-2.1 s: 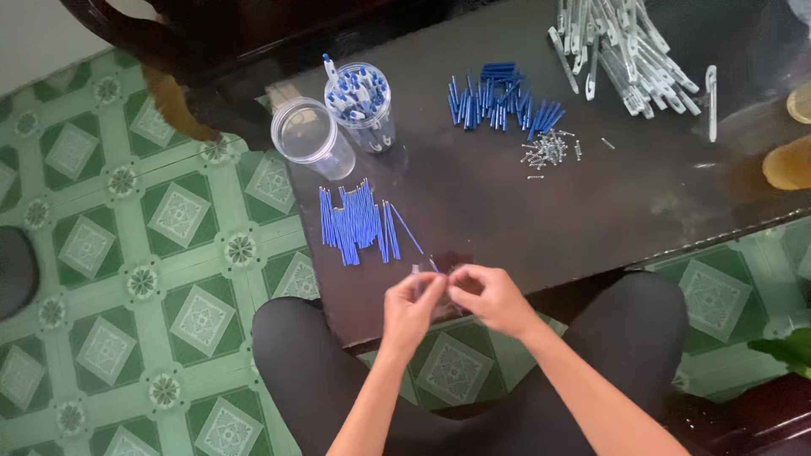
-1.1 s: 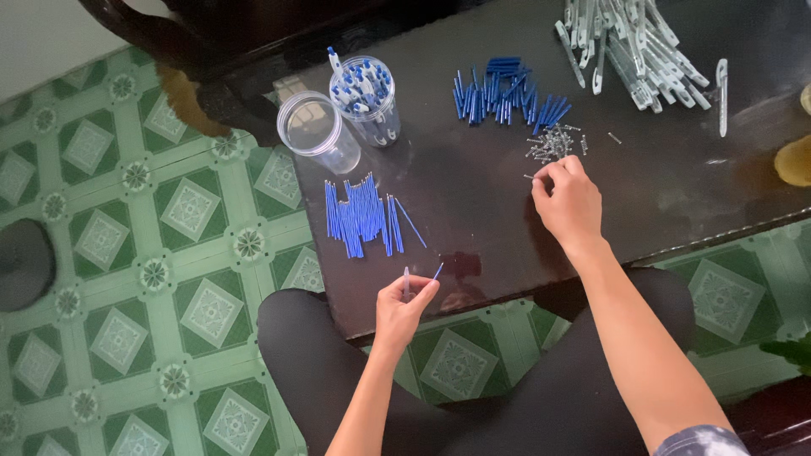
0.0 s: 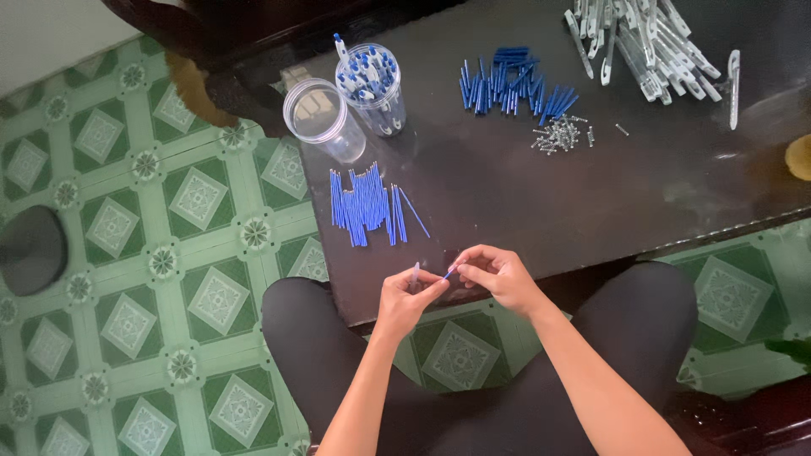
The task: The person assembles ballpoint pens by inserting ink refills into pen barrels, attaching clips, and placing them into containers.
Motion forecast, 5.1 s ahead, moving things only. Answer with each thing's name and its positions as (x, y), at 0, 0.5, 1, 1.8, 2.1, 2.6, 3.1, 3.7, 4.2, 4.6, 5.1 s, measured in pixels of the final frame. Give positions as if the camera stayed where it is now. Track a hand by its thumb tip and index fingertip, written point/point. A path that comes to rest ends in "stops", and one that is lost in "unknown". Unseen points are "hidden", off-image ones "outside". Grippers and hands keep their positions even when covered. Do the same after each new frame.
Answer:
clear pen barrel: (416, 275) (415, 275) (382, 259) (409, 269) (409, 275) (382, 270) (385, 271) (382, 272) (367, 258) (365, 250) (367, 246)
blue ink refill: (447, 277) (439, 292) (448, 320) (450, 283) (445, 283) (437, 282) (437, 282) (433, 282) (419, 261) stops
small metal spring: (454, 270) (450, 271) (427, 300) hidden hidden hidden hidden hidden hidden hidden hidden
left hand: (445, 287)/(442, 283) (452, 285)/(443, 281) (369, 245)/(375, 231) (428, 280)/(414, 264) (433, 286)/(416, 271) (406, 275)/(391, 270) (407, 275)/(388, 268) (404, 274)/(386, 268) (388, 258)/(369, 253) (388, 251)/(369, 245) (389, 248)/(370, 239)
right hand: (459, 269)/(457, 263) (448, 281)/(443, 282) (438, 309)/(435, 313) (451, 288)/(447, 280) (445, 293)/(450, 283) (605, 91)/(603, 84) (433, 197)/(437, 198) (506, 124)/(518, 126) (464, 272)/(463, 262) stops

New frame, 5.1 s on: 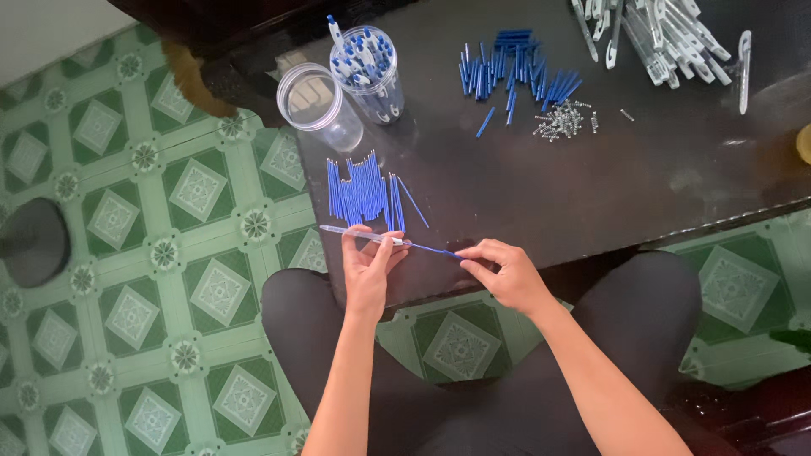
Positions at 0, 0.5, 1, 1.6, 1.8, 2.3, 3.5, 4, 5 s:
clear pen barrel: (364, 236) (364, 234) (391, 238) (416, 241) (340, 163) (303, 108) hidden hidden hidden
clear pen barrel: hidden hidden hidden hidden hidden hidden (525, 211) (646, 113) (492, 217)
blue ink refill: (413, 203) (413, 203) (413, 203) (413, 203) (413, 203) (413, 203) (417, 187) (466, 264) (451, 247)
small metal spring: (627, 115) (627, 115) (627, 115) (627, 115) (627, 115) (627, 115) (627, 115) (627, 115) (461, 236)
left hand: (386, 238)/(367, 229) (387, 237)/(369, 227) (417, 247)/(400, 233) (444, 260)/(438, 244) (348, 205)/(322, 166) (314, 115)/(304, 100) (416, 199)/(410, 204) (463, 266)/(467, 264) (443, 255)/(450, 253)
right hand: (464, 264)/(458, 257) (466, 262)/(457, 260) (458, 267)/(452, 260) (444, 280)/(452, 264) (457, 260)/(457, 257) (549, 169)/(546, 173) (544, 208)/(538, 218) (622, 127)/(634, 115) (469, 231)/(469, 231)

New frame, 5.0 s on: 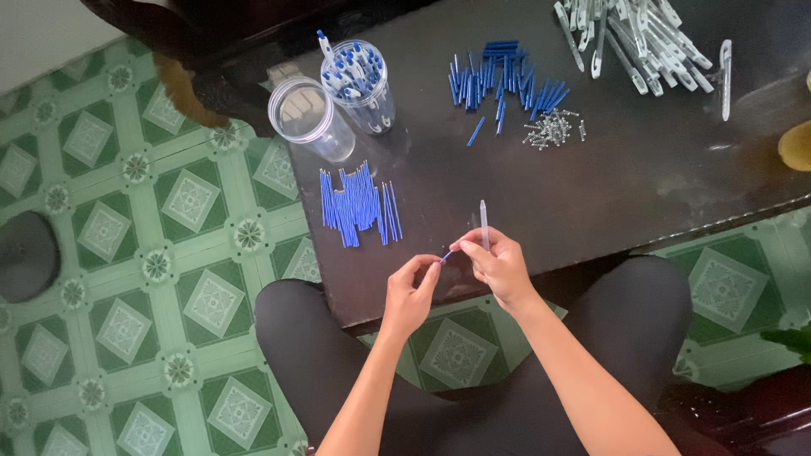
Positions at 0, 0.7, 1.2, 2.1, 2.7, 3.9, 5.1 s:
clear pen barrel: (484, 228) (480, 233) (481, 230) (443, 258) (428, 255) (404, 266) (370, 270)
blue ink refill: (444, 258) (441, 257) (420, 261) (436, 284) (446, 302) (444, 274) (413, 269)
small metal spring: (454, 248) (446, 251) (422, 256) hidden hidden hidden hidden
dark blue pen plunger: (475, 130) (475, 130) (475, 130) (475, 130) (475, 130) (475, 130) (465, 265)
left hand: (436, 267)/(443, 265) (435, 268)/(439, 267) (418, 270)/(424, 269) (435, 283)/(429, 271) (414, 234)/(422, 241) (427, 275)/(410, 263) (386, 270)/(368, 267)
right hand: (461, 243)/(461, 243) (481, 231)/(472, 229) (483, 228)/(469, 222) (433, 274)/(432, 280) (432, 287)/(433, 293) (434, 277)/(442, 272) (473, 273)/(478, 263)

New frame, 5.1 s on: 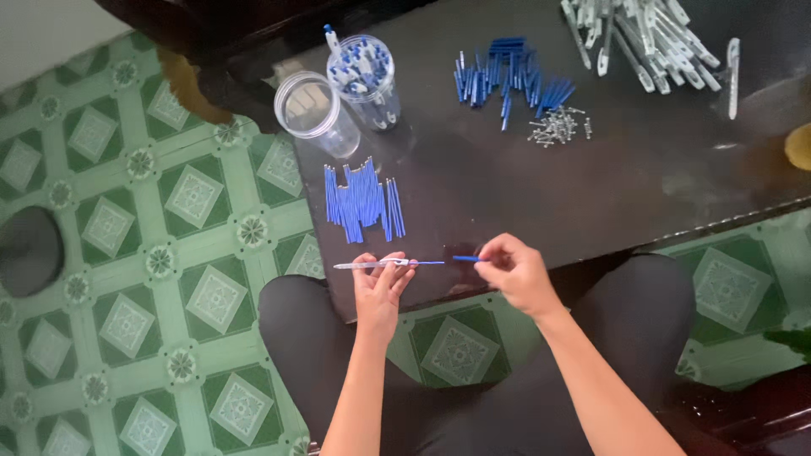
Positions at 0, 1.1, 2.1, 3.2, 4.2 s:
clear pen barrel: (374, 263) (376, 262) (409, 262) (290, 119) (317, 104)
dark blue pen plunger: (469, 258) (450, 266) (458, 269) hidden (311, 90)
left hand: (389, 263)/(372, 260) (392, 262)/(375, 258) (434, 267)/(420, 260) (302, 123)/(286, 116) (403, 201)/(396, 203)
right hand: (476, 266)/(481, 257) (464, 266)/(450, 264) (464, 273)/(459, 266) (512, 215)/(507, 219) (762, 154)/(756, 148)

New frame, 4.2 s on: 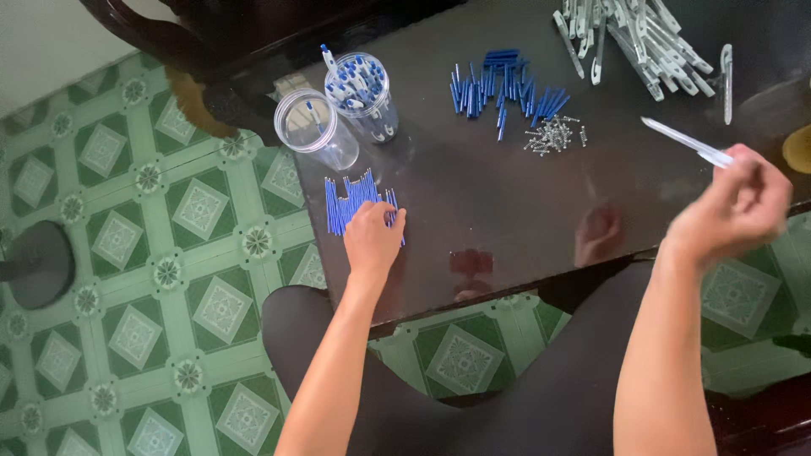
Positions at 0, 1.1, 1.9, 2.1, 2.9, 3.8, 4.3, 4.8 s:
clear pen barrel: (687, 142) (600, 139) (607, 179) (598, 185) (491, 263) (478, 255) (487, 233) (496, 212)
blue ink refill: (399, 218) (391, 214) (394, 214) (396, 207) (440, 262) (441, 269) (436, 281) (436, 283)
small metal spring: (583, 136) (580, 137) (575, 148) (573, 151) (454, 244) (446, 259) (434, 255) (434, 259)
left hand: (400, 212)/(394, 214) (388, 214)/(378, 210) (398, 214)/(385, 215) (396, 204)/(395, 214) (434, 273)/(439, 263) (443, 275)/(443, 260) (437, 271)/(439, 264) (438, 273)/(437, 268)
right hand: (749, 160)/(743, 155) (581, 146)/(583, 144) (590, 145)/(595, 130) (576, 152)/(580, 148) (458, 241)/(462, 234) (446, 264)/(447, 249) (465, 243)/(450, 255) (487, 231)/(499, 218)

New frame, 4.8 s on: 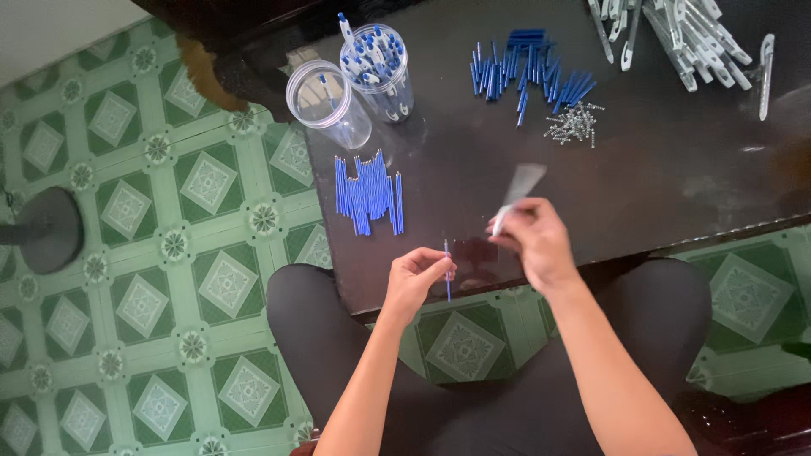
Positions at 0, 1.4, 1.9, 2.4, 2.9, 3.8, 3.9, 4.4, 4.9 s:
clear pen barrel: (514, 200) (465, 225) (436, 227) (367, 238) (358, 233) (368, 232) (375, 233) (418, 245) (378, 218)
blue ink refill: (447, 270) (463, 269) (452, 273) (411, 263) (407, 252) (413, 255) (418, 256) hidden hidden
dark blue pen plunger: (521, 114) (521, 114) (521, 114) (525, 110) (437, 270) (440, 267) (441, 267) (453, 269) (365, 200)
left hand: (450, 260)/(449, 255) (468, 272)/(453, 250) (452, 264)/(446, 243) (404, 255)/(387, 245) (395, 245)/(379, 236) (405, 248)/(387, 238) (415, 250)/(399, 236) (439, 255)/(445, 256) (397, 235)/(412, 240)
right hand: (503, 219)/(516, 206) (461, 248)/(462, 236) (452, 245)/(456, 237) (526, 125)/(535, 128) (449, 278)/(449, 275) (448, 276)/(450, 274) (449, 275)/(449, 273) (445, 274)/(447, 268) (456, 263)/(460, 257)

